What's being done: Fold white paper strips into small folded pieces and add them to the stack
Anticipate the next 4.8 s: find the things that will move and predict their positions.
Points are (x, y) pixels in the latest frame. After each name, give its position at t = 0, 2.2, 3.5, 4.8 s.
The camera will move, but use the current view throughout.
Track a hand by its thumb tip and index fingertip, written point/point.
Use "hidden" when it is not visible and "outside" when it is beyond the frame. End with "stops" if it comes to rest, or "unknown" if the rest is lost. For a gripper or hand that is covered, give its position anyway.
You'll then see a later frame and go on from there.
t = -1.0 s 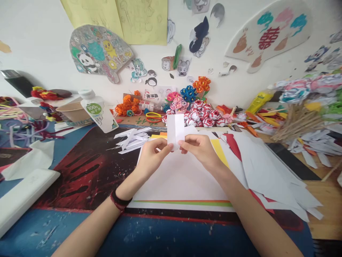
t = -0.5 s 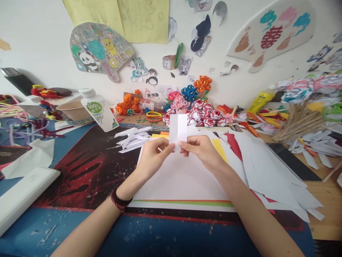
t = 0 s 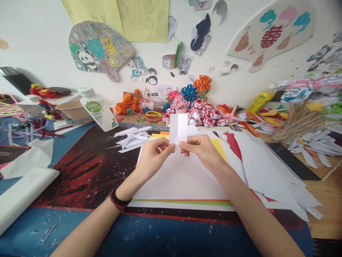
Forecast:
left hand: (175, 145)/(173, 152) (182, 149)/(178, 156) (182, 148)/(179, 156) (176, 149)/(175, 156)
right hand: (180, 144)/(181, 150) (179, 144)/(180, 151) (181, 146)/(182, 153) (191, 142)/(192, 144)

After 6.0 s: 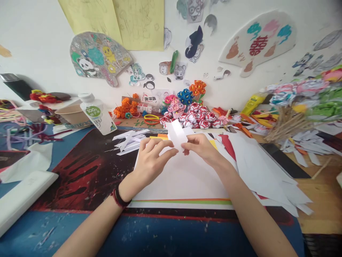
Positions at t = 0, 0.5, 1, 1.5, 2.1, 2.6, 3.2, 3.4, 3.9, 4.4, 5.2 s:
white creased paper strip: (177, 135) (181, 132) (182, 134) (181, 134) (182, 132) (181, 132) (179, 135) (179, 135) (182, 133) (180, 136) (178, 147)
left hand: (170, 152)/(177, 152) (174, 147)/(168, 134) (171, 144)/(171, 150) (172, 144)/(170, 152) (173, 146)/(170, 152) (172, 146)/(170, 152) (171, 145)/(172, 154) (170, 145)/(171, 156) (176, 149)/(173, 157) (173, 146)/(168, 158) (169, 142)/(167, 148)
right hand: (181, 145)/(182, 149) (177, 150)/(175, 149) (174, 152)/(171, 149) (174, 149)/(172, 149) (176, 147)/(174, 147) (175, 148)/(175, 149) (176, 151)/(176, 152) (176, 151)/(176, 152) (177, 147)/(177, 149) (175, 151)/(174, 152) (173, 151)/(171, 151)

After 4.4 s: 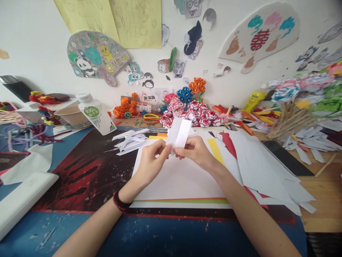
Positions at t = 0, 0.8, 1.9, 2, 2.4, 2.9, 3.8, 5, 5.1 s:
white creased paper strip: (179, 135) (177, 147) (177, 149) (177, 149) (177, 152) (177, 153) (179, 152) (180, 151) (178, 144)
left hand: (172, 145)/(167, 158) (167, 142)/(165, 147) (170, 143)/(168, 144) (171, 144)/(168, 145) (170, 145)/(168, 147) (171, 145)/(168, 148) (170, 144)/(167, 157) (170, 146)/(168, 149) (169, 144)/(166, 147)
right hand: (174, 151)/(173, 152) (172, 151)/(170, 151) (173, 148)/(174, 153) (172, 149)/(174, 153) (171, 150)/(176, 156) (171, 150)/(180, 157) (174, 149)/(178, 156) (174, 151)/(176, 154) (177, 144)/(175, 138)

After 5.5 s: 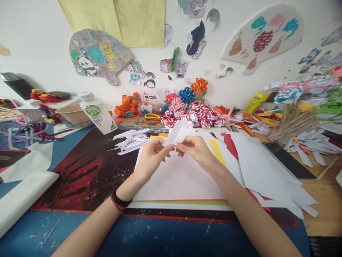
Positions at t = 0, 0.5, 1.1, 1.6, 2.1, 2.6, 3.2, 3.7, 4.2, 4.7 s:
left hand: (174, 145)/(170, 149) (176, 149)/(175, 154) (170, 151)/(176, 153) (173, 145)/(170, 142) (173, 144)/(171, 149) (171, 144)/(171, 151) (175, 147)/(174, 157) (173, 147)/(171, 160) (173, 148)/(170, 160) (178, 149)/(173, 160)
right hand: (176, 144)/(174, 146) (179, 141)/(180, 150) (178, 145)/(184, 154) (176, 150)/(171, 146) (175, 149)/(171, 148) (175, 147)/(174, 149) (177, 146)/(178, 151) stops

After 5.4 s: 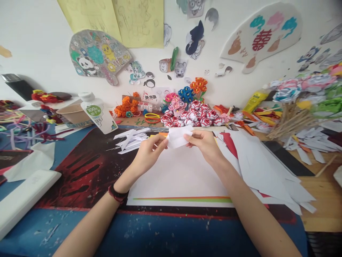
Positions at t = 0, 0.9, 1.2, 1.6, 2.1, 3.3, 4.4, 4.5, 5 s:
white creased paper strip: (178, 138) (175, 155) (176, 156) stops
left hand: (167, 141)/(169, 145) (166, 154)/(167, 155) (167, 154)/(170, 152) (167, 153)/(169, 154) (170, 154)/(172, 156) (171, 158)/(173, 157) (170, 159)/(171, 158) stops
right hand: (186, 135)/(185, 137) (182, 157)/(184, 156) (184, 156)/(182, 154) (183, 156)/(182, 153) (184, 155)/(180, 155) (183, 155)/(180, 157) (188, 157)/(181, 158) (192, 158)/(180, 158) (195, 160)/(183, 161)

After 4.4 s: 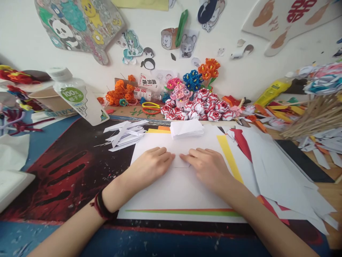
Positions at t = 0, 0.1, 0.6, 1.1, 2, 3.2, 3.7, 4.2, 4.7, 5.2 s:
left hand: (171, 162)/(173, 159) (168, 161)/(172, 158) (170, 162)/(175, 157) (170, 155)/(174, 153) (176, 157)/(175, 161) (169, 154)/(171, 157) (169, 157)/(170, 155) (170, 156)/(175, 157) (174, 159)/(176, 155) (174, 161)/(176, 159)
right hand: (193, 158)/(184, 159) (198, 159)/(183, 159) (201, 162)/(187, 163) (187, 157)/(182, 153) (186, 159)/(188, 162) (187, 157)/(189, 157) (187, 158)/(188, 159) (189, 157)/(186, 159) (191, 156)/(189, 162) (188, 159)/(183, 160)

